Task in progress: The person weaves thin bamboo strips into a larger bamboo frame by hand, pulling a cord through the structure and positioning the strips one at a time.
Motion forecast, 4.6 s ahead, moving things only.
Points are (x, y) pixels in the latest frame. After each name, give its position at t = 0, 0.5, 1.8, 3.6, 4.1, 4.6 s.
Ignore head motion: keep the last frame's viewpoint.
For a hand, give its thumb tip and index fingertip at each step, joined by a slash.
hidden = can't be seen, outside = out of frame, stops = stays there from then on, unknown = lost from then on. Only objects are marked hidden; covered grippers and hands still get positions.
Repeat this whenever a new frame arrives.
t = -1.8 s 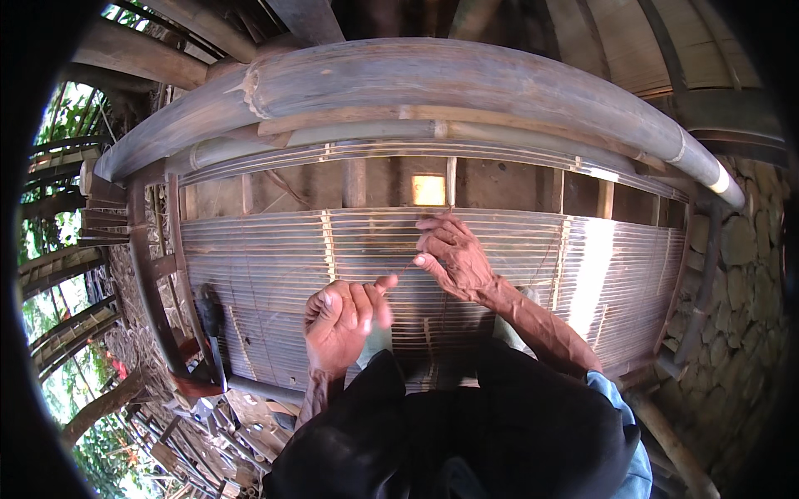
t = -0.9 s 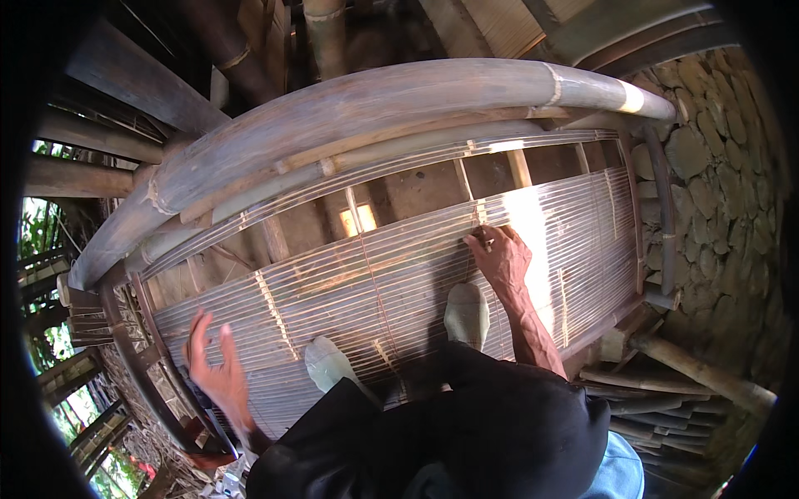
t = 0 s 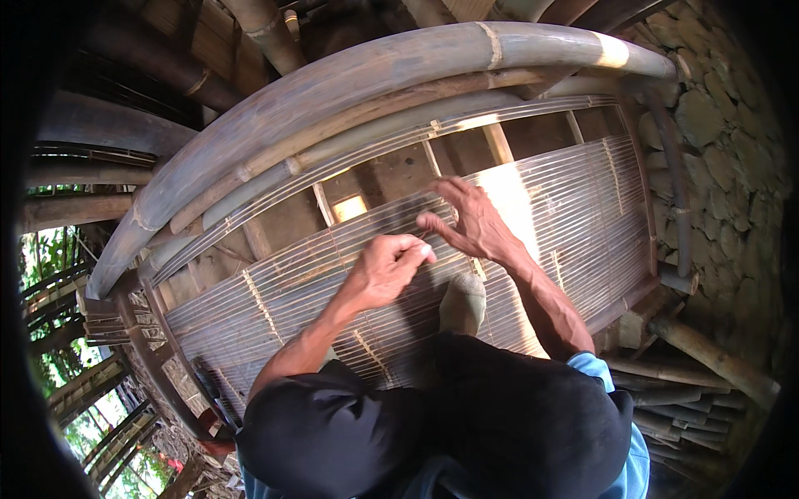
thin reddish-brown cord: (441, 243) (401, 182) (447, 230) (443, 238) (443, 238) hidden
thin reddish-brown cord: (589, 193) (589, 193) (589, 193) (589, 193) (589, 193) (609, 184)
left hand: (425, 248)/(430, 257) (376, 191)/(376, 196) (446, 330)/(430, 332) unknown
right hand: (425, 216)/(437, 196) (461, 164)/(461, 165) (435, 166)/(442, 165) (531, 257)/(537, 251) (584, 193)/(601, 184) (589, 192)/(593, 196)

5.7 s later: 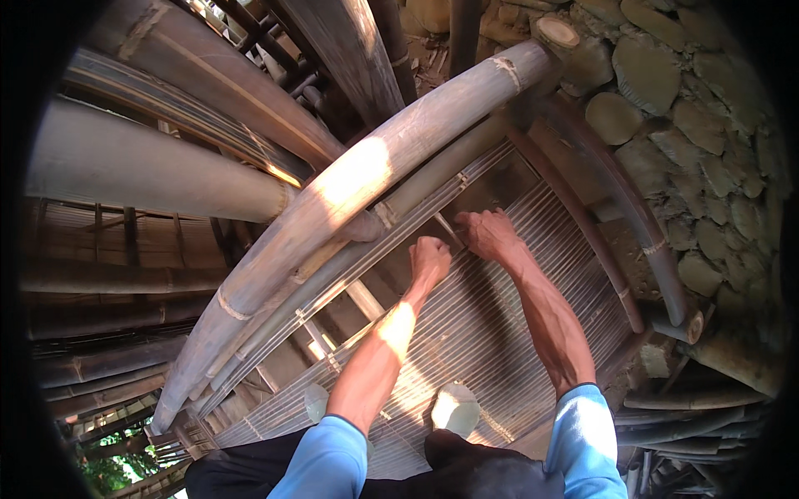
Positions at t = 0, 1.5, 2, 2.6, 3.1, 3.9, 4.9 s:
thin reddish-brown cord: (456, 237) (507, 321) (528, 327) (502, 302) (466, 260) (455, 271) (416, 284)
left hand: (445, 246)/(444, 251) (551, 443)/(562, 431) (444, 260)/(438, 256) (455, 248)/(452, 239) (460, 255)/(458, 255) (457, 253)/(458, 255) (425, 294)/(426, 281)
right hand: (468, 232)/(466, 229) (543, 370)/(549, 339) (602, 419)/(613, 389) (587, 413)/(611, 392) (478, 273)/(489, 270) (472, 281)/(488, 304) (429, 279)/(427, 279)

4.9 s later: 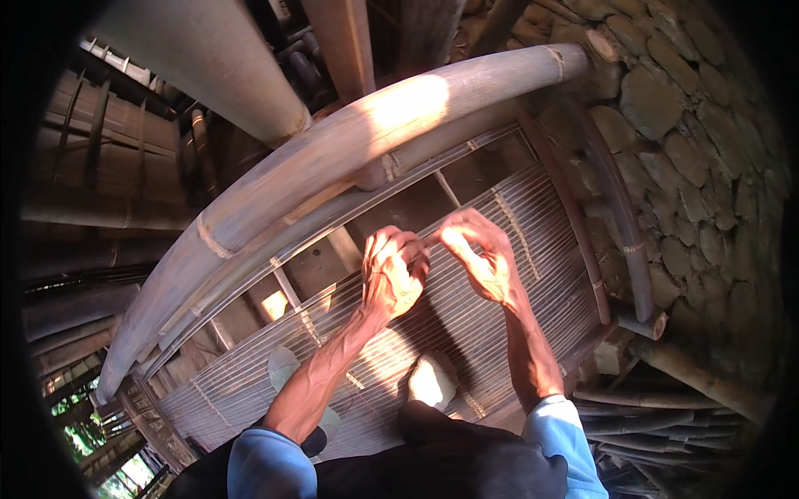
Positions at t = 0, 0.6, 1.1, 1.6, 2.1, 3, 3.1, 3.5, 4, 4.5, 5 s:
thin reddish-brown cord: (432, 237) (394, 214) (436, 203) (531, 261) (469, 252) (462, 207) (459, 212) (469, 209) (465, 236) (467, 252) (467, 252)
left hand: (414, 256)/(415, 243) (374, 241)/(371, 241) (427, 205)/(424, 207) (429, 220)/(418, 228) (431, 220)/(423, 219) (434, 217)/(435, 226) (435, 215)/(436, 226) (443, 214)/(435, 222) (400, 207)/(390, 210) (295, 254)/(284, 265) (202, 402)/(196, 390)
right hand: (435, 237)/(429, 238) (474, 184)/(471, 175) (452, 198)/(450, 194) (636, 325)/(631, 328) (551, 359)/(565, 355) (509, 220)/(494, 236) (524, 208)/(504, 224) (495, 219)/(513, 250) (467, 265)/(494, 289) (399, 348)/(411, 333) (326, 356)/(318, 358)

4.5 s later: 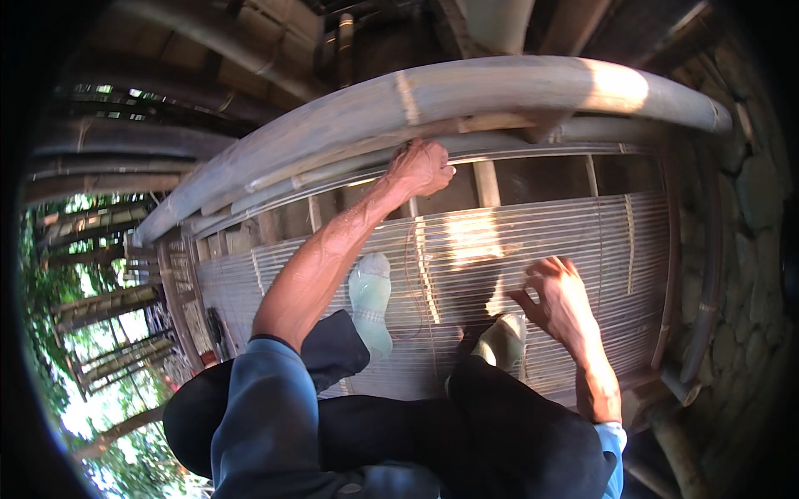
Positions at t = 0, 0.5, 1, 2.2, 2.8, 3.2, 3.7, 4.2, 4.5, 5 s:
thin reddish-brown cord: (416, 287) (412, 280) (388, 261) (417, 222) (407, 247) (388, 266) (354, 301) (381, 254) stops
left hand: (441, 170)/(424, 175) (273, 269)/(270, 256) (379, 281)/(381, 261) (414, 232)/(412, 220) (393, 309)/(386, 309) (334, 332)/(332, 354) (316, 325)/(320, 353) (290, 277)/(290, 280) (307, 258)/(298, 245) (315, 255)/(310, 250)
right hand: (503, 299)/(518, 290) (420, 279)/(410, 278) (394, 253)/(389, 242) (422, 227)/(420, 223) (427, 204)/(436, 202) (434, 222)/(449, 225) (375, 297)/(392, 275) (393, 353)/(405, 334) (378, 309)/(390, 289) (346, 299)/(353, 291)

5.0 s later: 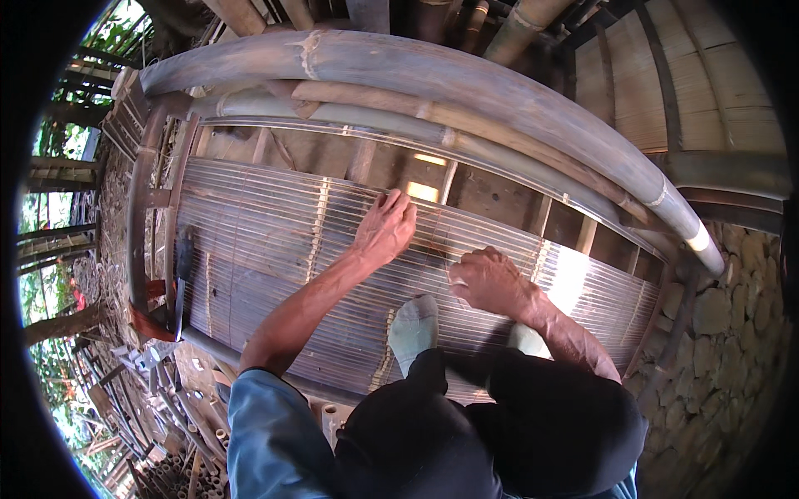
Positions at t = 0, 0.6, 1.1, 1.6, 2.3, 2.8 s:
thin reddish-brown cord: (443, 243) (427, 230) (395, 166) (451, 195) (392, 235) (397, 247)
left hand: (412, 222)/(406, 214) (420, 239)/(415, 235) (352, 178)/(346, 176) (434, 199)/(436, 190) (323, 279)/(340, 290) (322, 297)/(335, 328)
right hand: (455, 287)/(462, 281) (439, 231)/(434, 218) (459, 195)/(461, 198) (457, 199)/(455, 198) (453, 181)/(446, 185) (439, 207)/(446, 196)

